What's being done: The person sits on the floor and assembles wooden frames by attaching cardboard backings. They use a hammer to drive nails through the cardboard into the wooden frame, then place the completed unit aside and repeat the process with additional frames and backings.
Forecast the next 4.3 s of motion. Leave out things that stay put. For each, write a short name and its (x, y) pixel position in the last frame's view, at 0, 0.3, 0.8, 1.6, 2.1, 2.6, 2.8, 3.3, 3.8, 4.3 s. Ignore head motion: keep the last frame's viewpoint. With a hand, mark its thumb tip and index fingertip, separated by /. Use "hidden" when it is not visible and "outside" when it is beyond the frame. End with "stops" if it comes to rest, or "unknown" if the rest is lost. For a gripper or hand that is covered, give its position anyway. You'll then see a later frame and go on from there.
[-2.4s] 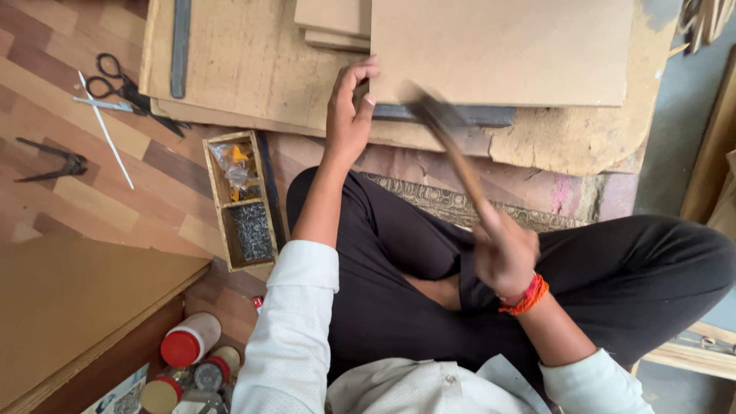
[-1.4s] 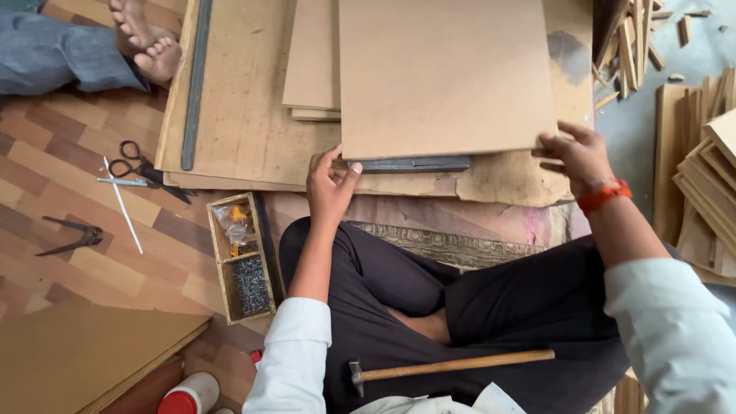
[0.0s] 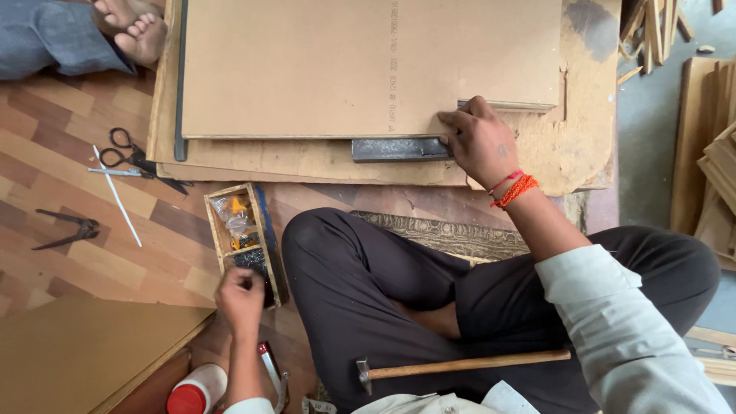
wooden-handled hammer: (460, 365) (460, 365) (450, 374) (510, 160) (476, 173) (476, 177) (477, 176) (489, 180) (476, 178) (467, 174)
wooden frame with printed cardboard backing: (322, 55) (320, 59) (318, 77) (318, 80) (318, 76) (321, 55) (321, 38) (394, 32) (398, 70) (398, 70)
left hand: (255, 271)/(251, 269) (359, 142)/(356, 136) (432, 122)/(427, 117) (427, 121)/(427, 111) (411, 117)/(426, 96) (313, 110)/(273, 98) (250, 104)/(214, 126) (332, 139)/(316, 131) (256, 260)/(254, 252) (265, 264)/(255, 257)
right hand: (446, 137)/(444, 118) (448, 149)/(445, 120) (509, 388)/(484, 348) (513, 237)/(519, 208) (501, 242)/(502, 215) (494, 240)/(496, 203) (495, 237)/(497, 202) (499, 243)/(510, 205) (488, 248)/(498, 206) (484, 256)/(499, 212)

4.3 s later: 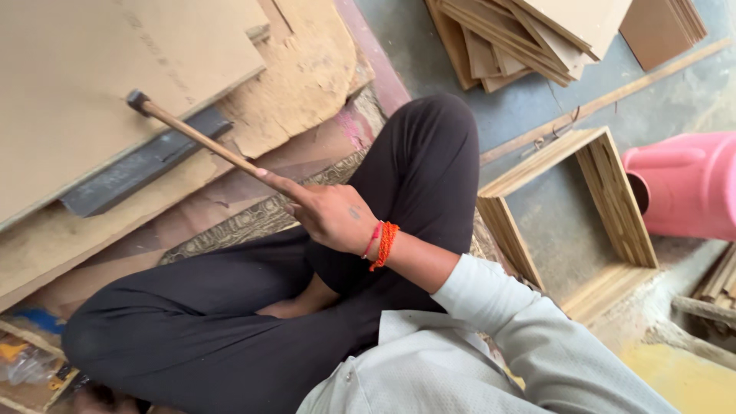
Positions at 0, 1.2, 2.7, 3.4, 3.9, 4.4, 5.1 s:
wooden-handled hammer: (213, 146) (239, 138) (244, 143) (234, 148) (235, 148) (216, 156) (168, 142)
wooden frame with printed cardboard backing: (98, 75) (84, 88) (43, 73) (75, 73) (75, 73) (75, 73) (52, 70)
left hand: (117, 361)/(100, 362) (162, 108)/(153, 110) outside (111, 378)/(85, 376) (122, 379)/(113, 374) (44, 283)/(14, 275) (115, 146)/(100, 142)
right hand: (290, 212)/(265, 166) (301, 192)/(274, 161) (313, 204)/(282, 168) (301, 208)/(271, 169) (302, 207)/(274, 170) (288, 210)/(259, 179) (262, 208)/(233, 182)

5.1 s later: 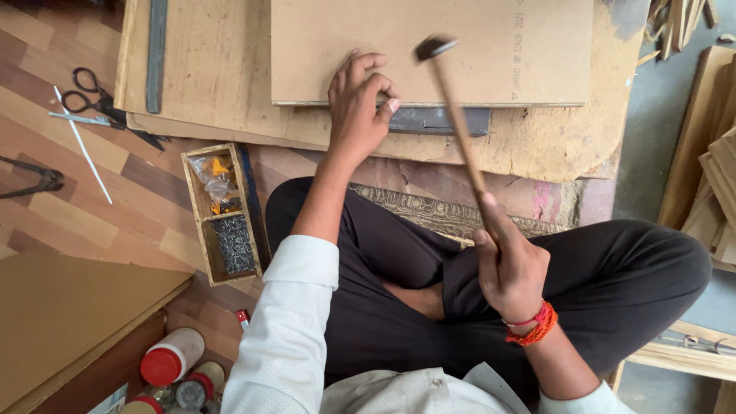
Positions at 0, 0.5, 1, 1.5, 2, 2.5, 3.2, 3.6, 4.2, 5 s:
wooden-handled hammer: (460, 133) (442, 155) (434, 157) (443, 154) (432, 158) (424, 157) (428, 157) (420, 150) (425, 144) (429, 359)
wooden frame with printed cardboard backing: (430, 39) (428, 35) outside outside outside outside (490, 26) (489, 22) (488, 21) outside
left hand: (392, 102)/(390, 94) (369, 99)/(382, 74) (300, 93)/(262, 71) (291, 143)/(280, 125) (242, 240)/(237, 233) (239, 242)/(233, 240) (369, 109)/(363, 101) (374, 98)/(364, 92) (348, 98)/(350, 73) (283, 97)/(273, 96)
right hand: (475, 225)/(483, 194) (474, 229)/(469, 193) (480, 241)/(488, 199) (482, 243)/(496, 201) (466, 237)/(476, 196) (466, 240)/(477, 199) (451, 236)/(450, 199) (446, 224)/(445, 189) (451, 222)/(449, 186) (493, 331)/(495, 304)

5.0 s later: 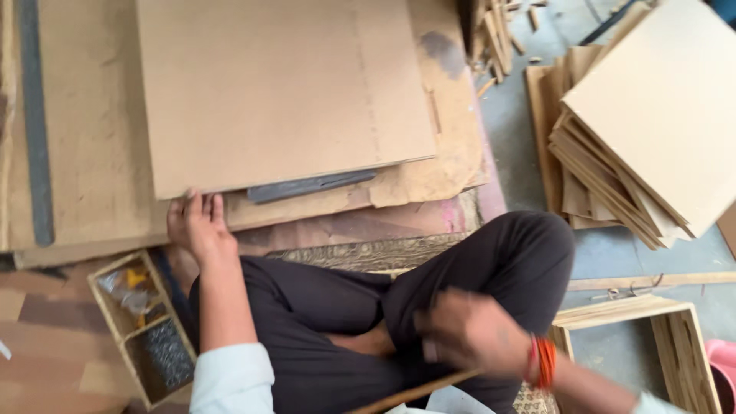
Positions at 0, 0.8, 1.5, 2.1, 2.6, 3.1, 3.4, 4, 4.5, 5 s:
wooden-handled hammer: (416, 392) (416, 392) (416, 392) (397, 404) (371, 201) (340, 179) (346, 156) (332, 195) (379, 210) (399, 206)
wooden frame with printed cardboard backing: (282, 83) (337, 153) (296, 77) (327, 94) (331, 91) (315, 81) (259, 109) (321, 111) (320, 112) (310, 110)
left hand: (192, 191)/(183, 192) (221, 182)/(220, 176) (180, 341)/(177, 334) (163, 298)/(157, 289) (265, 171)/(257, 168) (263, 166)/(255, 163) (245, 158)/(244, 137) (239, 172)/(232, 147) (253, 172)/(230, 148) (152, 315)/(147, 313)
right hand: (435, 340)/(429, 315) (393, 272)/(399, 251) (369, 188)/(359, 163) (410, 379)/(399, 358) (392, 267)/(382, 238) (362, 241)/(349, 216) (349, 227)/(340, 204) (355, 252)/(343, 230) (392, 271)/(379, 242) (409, 264)/(400, 232)

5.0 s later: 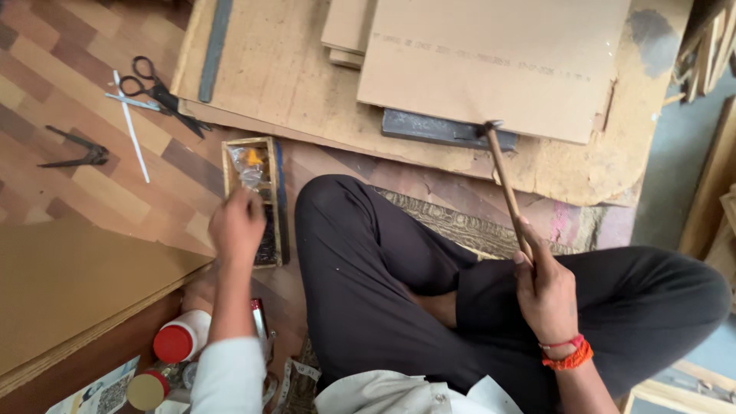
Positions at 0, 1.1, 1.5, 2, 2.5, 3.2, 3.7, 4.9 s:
wooden-handled hammer: (508, 193) (581, 170) (489, 155) (476, 152) (472, 167) (501, 192) (524, 177) (506, 168)
wooden frame with printed cardboard backing: (489, 53) (479, 63) (478, 62) (481, 61) (484, 61) (439, 52) (439, 52) (447, 63)
left hand: (260, 196)/(257, 193) (428, 106)/(426, 103) (436, 112)/(430, 108) (415, 102)/(435, 88) (412, 105)/(432, 91) (282, 138)/(269, 127) (267, 230)/(265, 227) (459, 121)/(454, 116)
right hand: (516, 253)/(523, 217) (578, 246)/(594, 214) (503, 226)/(509, 199) (504, 227)/(505, 202) (498, 230)/(498, 194) (524, 257)/(530, 220) (534, 242)/(541, 209) (521, 240)/(527, 209)

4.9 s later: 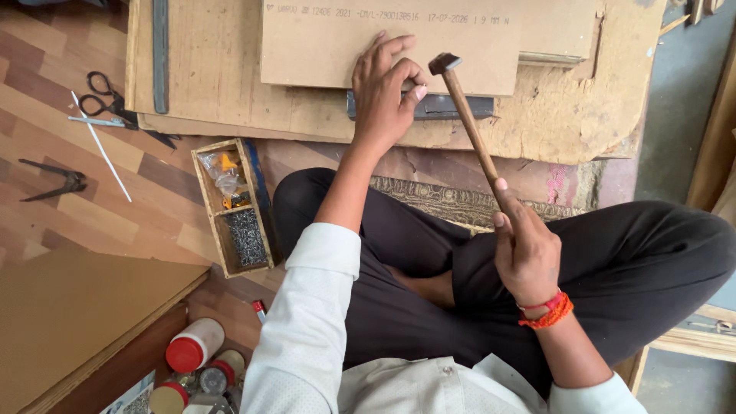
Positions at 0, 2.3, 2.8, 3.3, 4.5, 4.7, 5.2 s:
wooden-handled hammer: (475, 138) (475, 146) (489, 153) (484, 136) (476, 143) (478, 147) (440, 305)
wooden frame with printed cardboard backing: (393, 32) outside (351, 28) (348, 21) (350, 8) outside outside
left hand: (424, 92)/(416, 87) (285, 131)/(281, 123) (441, 99)/(433, 94) (441, 86)/(435, 82) (424, 78)/(440, 63) (342, 68)/(327, 38) (258, 80)/(261, 69)
right hand: (499, 213)/(501, 179) (496, 194)/(493, 153) (509, 225)/(510, 187) (510, 213)/(511, 178) (496, 220)/(497, 181) (497, 220)/(496, 178) (495, 329)/(478, 306)

